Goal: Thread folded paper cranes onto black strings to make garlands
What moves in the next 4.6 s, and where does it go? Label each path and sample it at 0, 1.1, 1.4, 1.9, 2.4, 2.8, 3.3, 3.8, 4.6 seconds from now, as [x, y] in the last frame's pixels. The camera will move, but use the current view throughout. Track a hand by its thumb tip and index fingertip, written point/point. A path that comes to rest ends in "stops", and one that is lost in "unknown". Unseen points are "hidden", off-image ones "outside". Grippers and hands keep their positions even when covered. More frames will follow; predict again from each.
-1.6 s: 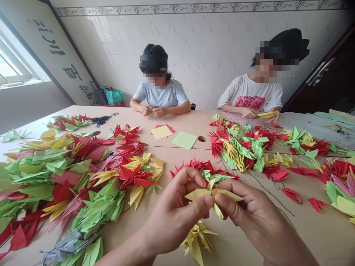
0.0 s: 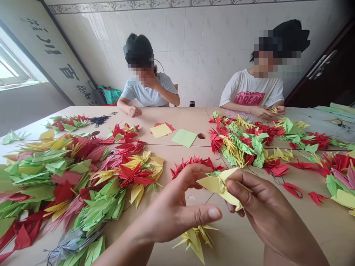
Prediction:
yellow paper crane garland: [206, 218] [206, 213] [205, 216] [200, 216] [200, 215] [199, 219] [197, 219] [195, 214] [195, 214]
left hand: [222, 213]/[214, 175] [217, 261]/[220, 199] [197, 242]/[204, 209] [183, 202]/[198, 202] [186, 182]/[198, 178] [191, 183]/[203, 181] [197, 188]/[205, 177] [199, 185]/[196, 181] [196, 187]/[194, 182]
right hand: [225, 181]/[225, 197] [226, 178]/[228, 196] [224, 181]/[231, 198] [222, 180]/[229, 197] [234, 188]/[239, 206] [222, 192]/[230, 200] [200, 185]/[203, 193] [196, 178]/[197, 186] [195, 186]/[200, 195]

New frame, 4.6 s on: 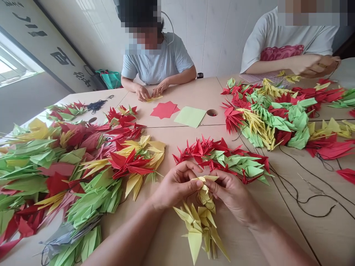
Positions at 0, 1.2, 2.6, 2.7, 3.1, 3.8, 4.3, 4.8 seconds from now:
yellow paper crane garland: [202, 218] [200, 223] [198, 215] [201, 214] [207, 222] [214, 215] stops
left hand: [203, 181]/[200, 172] [204, 183]/[199, 169] [198, 176]/[195, 167] [200, 178]/[197, 169] [212, 192]/[211, 183] [203, 198]/[214, 185] [208, 197]/[210, 184] [208, 193]/[207, 177]
right hand: [203, 180]/[210, 189] [205, 178]/[208, 186] [201, 202]/[193, 184] [206, 198]/[198, 183] [219, 192]/[214, 183] [234, 179]/[235, 182] [244, 182]/[244, 172] [215, 208]/[210, 182]

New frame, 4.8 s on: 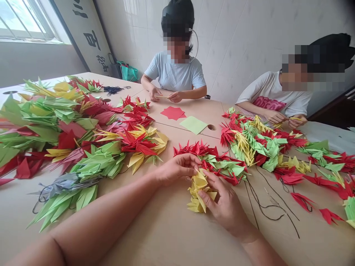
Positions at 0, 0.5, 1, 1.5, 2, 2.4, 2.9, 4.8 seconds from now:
yellow paper crane garland: [201, 192] [190, 188] [192, 190] [196, 194] [206, 199] [208, 200] [188, 216] [196, 209]
left hand: [199, 174]/[201, 165] [189, 159]/[191, 153] [190, 161]/[192, 153] [197, 164]/[196, 162] [199, 187]/[203, 176] [192, 192]/[202, 183] [196, 159]/[202, 165] [203, 175]/[204, 171]
right hand: [200, 190]/[201, 171] [195, 206]/[191, 181] [204, 195]/[202, 177] [210, 188]/[208, 184] [214, 180]/[214, 166] [213, 185]/[209, 174] [201, 192]/[196, 180] unknown

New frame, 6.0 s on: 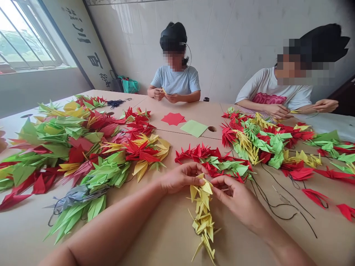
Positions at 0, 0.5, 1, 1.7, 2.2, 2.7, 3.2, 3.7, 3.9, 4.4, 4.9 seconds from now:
yellow paper crane garland: [203, 215] [205, 213] [203, 215] [209, 215] [213, 214] [212, 217] [208, 218] [211, 216] [209, 216] [208, 225] [209, 226]
left hand: [206, 184]/[207, 174] [205, 173]/[204, 171] [201, 169]/[201, 165] [197, 163]/[197, 159] [191, 156]/[191, 152] [187, 152]/[187, 148] [193, 160]/[193, 155] [199, 169]/[200, 161] [202, 174]/[203, 164] [198, 163]/[196, 162] [205, 172]/[200, 171]
right hand: [210, 186]/[210, 184] [215, 185]/[219, 191] [203, 200]/[203, 172] [213, 197]/[204, 171] [213, 205]/[204, 170] [215, 216]/[203, 173] [213, 214]/[202, 213] [207, 186]/[209, 173] [202, 191]/[206, 169] [199, 204]/[196, 195] [201, 190]/[201, 194]

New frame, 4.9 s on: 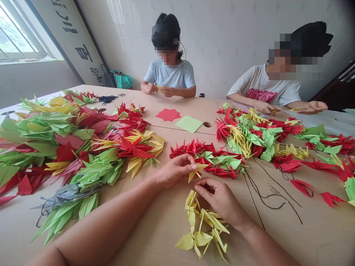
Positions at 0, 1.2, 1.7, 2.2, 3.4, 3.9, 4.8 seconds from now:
left hand: [199, 167]/[194, 166] [203, 173]/[195, 171] [204, 180]/[198, 180] [205, 185]/[195, 181] [204, 181]/[200, 179] stops
right hand: [195, 185]/[195, 188] [201, 178]/[201, 177] [205, 176]/[205, 182] [202, 180]/[206, 188] [201, 180]/[203, 185] stops

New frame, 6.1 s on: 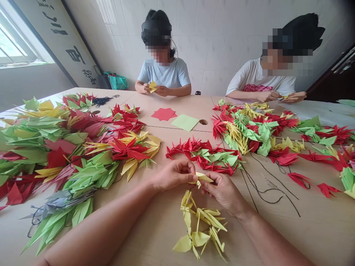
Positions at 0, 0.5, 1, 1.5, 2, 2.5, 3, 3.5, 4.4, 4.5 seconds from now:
right hand: [197, 179]/[196, 183] [197, 179]/[195, 181] [196, 180]/[196, 182] [196, 180]/[196, 183] [199, 177]/[200, 184] [198, 178]/[201, 186] [198, 176]/[199, 183] [196, 180]/[201, 188] [198, 179]/[202, 185] [199, 179]/[202, 185]

